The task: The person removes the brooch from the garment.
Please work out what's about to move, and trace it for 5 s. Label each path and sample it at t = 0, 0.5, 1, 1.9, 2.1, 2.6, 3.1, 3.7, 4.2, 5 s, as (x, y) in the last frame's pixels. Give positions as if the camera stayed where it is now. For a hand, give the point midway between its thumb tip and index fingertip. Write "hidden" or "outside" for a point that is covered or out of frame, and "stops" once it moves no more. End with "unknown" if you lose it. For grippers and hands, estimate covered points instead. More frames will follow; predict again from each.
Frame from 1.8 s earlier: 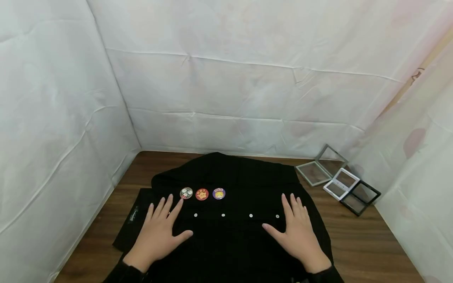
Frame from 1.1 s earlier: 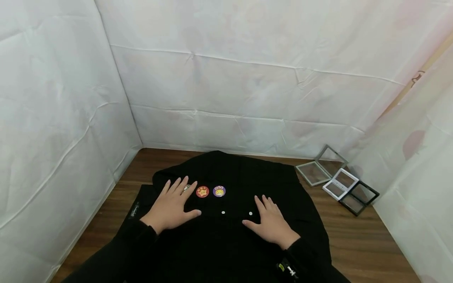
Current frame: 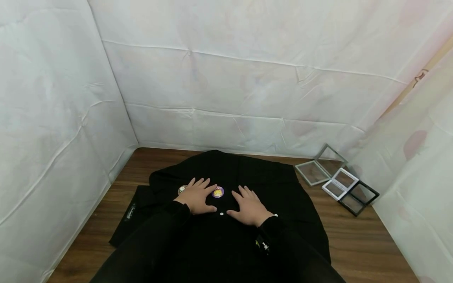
purple and yellow round brooch: (218, 192) (218, 192) (217, 189) (218, 183) stops
right hand: (228, 203) (223, 209) (217, 206) (216, 194) (216, 193) (216, 197) unknown

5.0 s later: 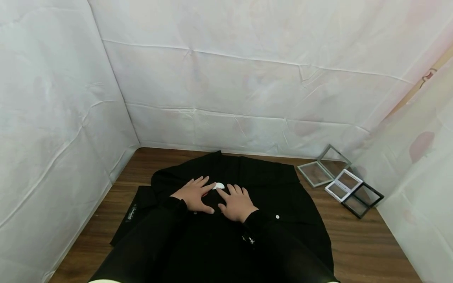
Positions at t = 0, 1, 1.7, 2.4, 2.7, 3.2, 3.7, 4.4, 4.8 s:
left hand: (214, 198) (214, 198) (213, 197) (214, 198) (214, 197) (215, 179) (214, 185) (213, 184) (205, 183)

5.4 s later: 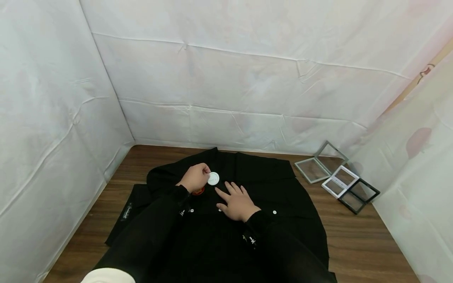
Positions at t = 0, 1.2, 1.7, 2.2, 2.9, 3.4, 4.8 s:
purple and yellow round brooch: (213, 178) (220, 179) (222, 188) (226, 192) (225, 193) (224, 193) (230, 191)
left hand: (207, 176) (211, 179) (213, 190) (219, 194) (217, 196) (218, 196) (223, 194)

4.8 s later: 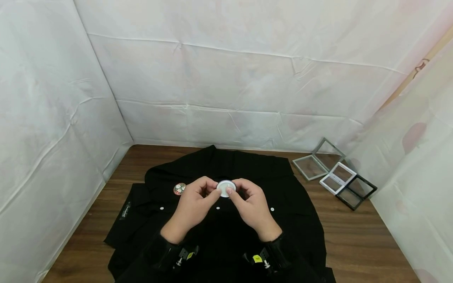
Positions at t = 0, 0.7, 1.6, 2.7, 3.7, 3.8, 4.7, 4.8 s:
purple and yellow round brooch: (226, 189) (226, 190) (228, 192) (230, 192) (240, 188) (240, 188) (255, 191) (260, 190)
left hand: (219, 191) (219, 193) (221, 194) (219, 194) (192, 196) stops
right hand: (225, 191) (226, 191) (224, 193) (223, 192) (235, 187) (235, 188) (254, 194) (260, 193)

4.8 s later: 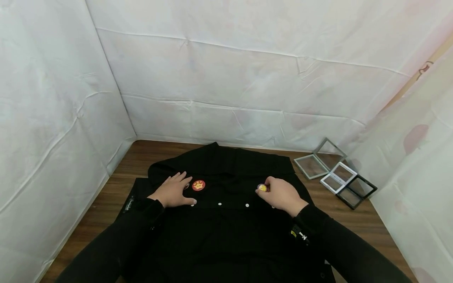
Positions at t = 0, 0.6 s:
purple and yellow round brooch: (262, 188) (300, 168)
right hand: (261, 191) (301, 170)

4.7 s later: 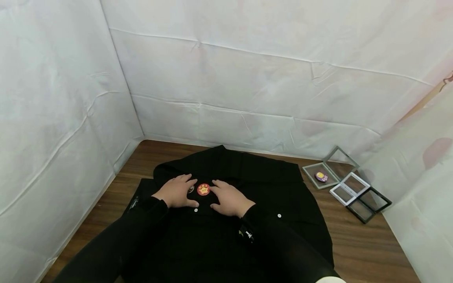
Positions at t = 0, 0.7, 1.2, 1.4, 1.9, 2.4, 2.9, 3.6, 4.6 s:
red round brooch with yellow star: (204, 189) (203, 189) (203, 187) (203, 185) (203, 182) stops
right hand: (208, 198) (203, 209) (203, 203) (203, 199) (203, 189) (204, 184) (203, 189) stops

